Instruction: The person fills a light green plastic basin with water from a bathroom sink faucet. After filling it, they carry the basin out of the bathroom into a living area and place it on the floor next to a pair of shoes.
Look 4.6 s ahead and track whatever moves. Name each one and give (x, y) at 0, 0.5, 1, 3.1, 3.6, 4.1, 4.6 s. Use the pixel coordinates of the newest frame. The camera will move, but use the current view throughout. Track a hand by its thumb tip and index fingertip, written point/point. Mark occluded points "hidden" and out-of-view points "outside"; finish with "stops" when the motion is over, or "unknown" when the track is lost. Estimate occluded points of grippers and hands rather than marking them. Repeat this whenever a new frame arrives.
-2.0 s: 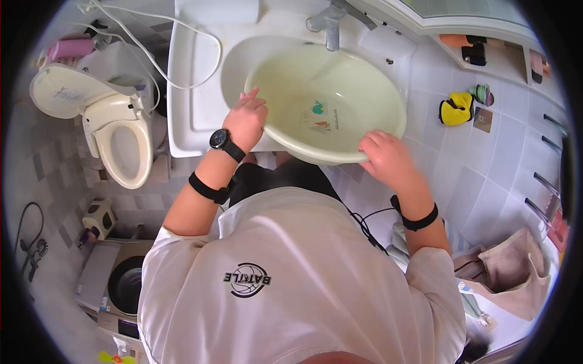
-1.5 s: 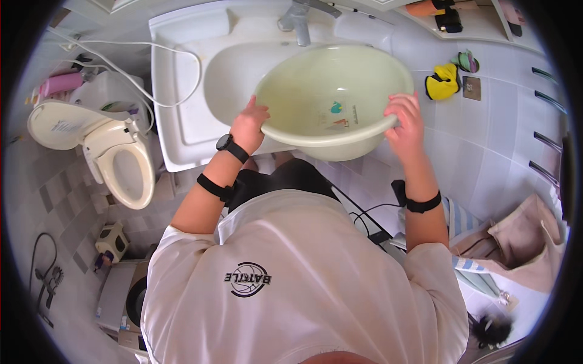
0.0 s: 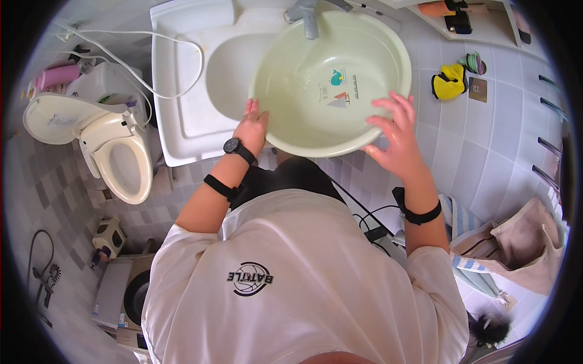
light green plastic basin: (332, 85) (334, 86) (338, 86) (339, 88) (364, 95) (368, 99) (325, 103)
left hand: (258, 125)/(265, 114) (264, 129)/(268, 117) (265, 135)/(273, 115) (262, 126)/(268, 112) (310, 145)/(311, 129) (300, 138)/(306, 123) (252, 129)/(252, 104)
right hand: (368, 142)/(374, 125) (396, 96)/(387, 103) (387, 106)/(377, 110) (388, 114)/(380, 115) (393, 103)/(387, 109) (413, 120)/(406, 125) (393, 131)/(387, 124)

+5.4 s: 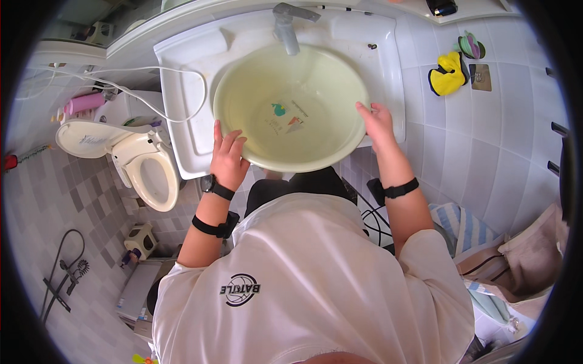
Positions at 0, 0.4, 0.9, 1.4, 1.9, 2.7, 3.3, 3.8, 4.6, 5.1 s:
left hand: (243, 152)/(244, 139) (243, 149)/(247, 134) (255, 155)/(258, 146) (264, 158)/(263, 154) (253, 164)/(254, 156) (288, 173)/(293, 158) (261, 167)/(265, 161) (261, 154)/(265, 140) (248, 153)/(248, 147) (249, 150)/(251, 139)
right hand: (361, 105)/(363, 108) (357, 90)/(358, 82) (355, 95)/(359, 84) (357, 106)/(367, 94) (361, 100)/(357, 91) (347, 116)/(346, 117) (361, 90)/(357, 86) (352, 94)/(357, 81) (348, 91)/(358, 77) (347, 98)/(358, 83)

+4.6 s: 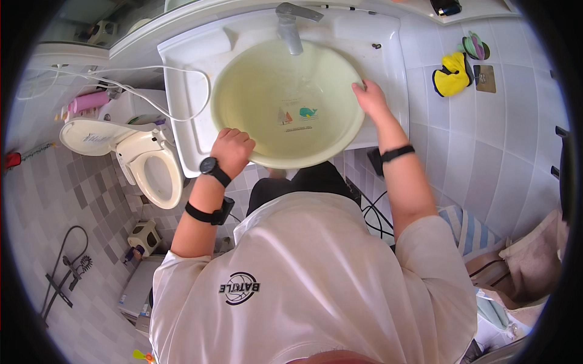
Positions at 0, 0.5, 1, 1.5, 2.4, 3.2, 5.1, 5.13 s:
light green plastic basin: (288, 104) (284, 103) (289, 103) (284, 103) (288, 111) (293, 132) (288, 104) (287, 104)
left hand: (250, 153)/(250, 147) (251, 150)/(253, 139) (264, 162)/(266, 154) (254, 152)/(252, 152) (254, 150)/(255, 139) (303, 92)/(306, 78) (241, 117)/(216, 104) (239, 114)/(215, 103)
right hand: (350, 90)/(359, 77) (348, 98)/(360, 82) (348, 119)/(373, 104) (346, 76)/(360, 47) (356, 113)/(355, 109) (337, 135)/(342, 138) (347, 92)/(363, 80) (345, 95)/(363, 83)

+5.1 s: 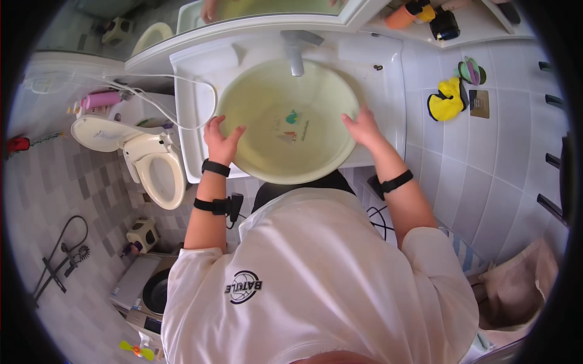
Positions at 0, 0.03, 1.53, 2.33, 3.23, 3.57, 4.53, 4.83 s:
light green plastic basin: (289, 121) (288, 121) (298, 117) (299, 119) (299, 116) (302, 118) (298, 114) (302, 121)
left hand: (244, 130)/(222, 116) (243, 128)/(221, 115) (260, 128)/(243, 109) (257, 128)/(238, 108) (245, 125)/(226, 116) (244, 132)/(228, 128) (282, 153)/(272, 130) (292, 183)/(287, 175)
right hand: (347, 113)/(364, 102) (345, 116)/(363, 104) (364, 115)/(369, 112) (360, 114)/(366, 111) (361, 114)/(366, 114) (368, 121)/(373, 121) (359, 124)/(369, 117) (363, 124)/(369, 119)

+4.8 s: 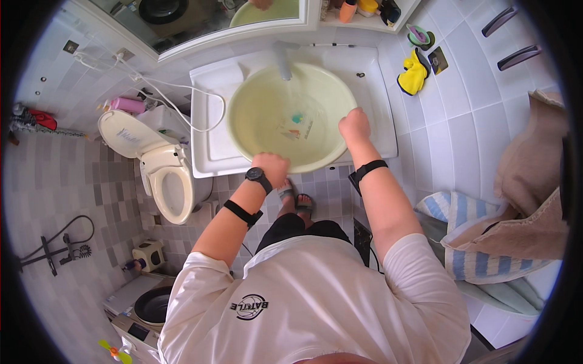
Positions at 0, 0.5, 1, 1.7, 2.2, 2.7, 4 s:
right hand: (348, 119)/(354, 115) (311, 307)/(312, 293) (358, 356)/(349, 338) (316, 162)/(315, 161) (304, 167)/(302, 156) (319, 163)/(316, 162) (314, 165)/(315, 166)

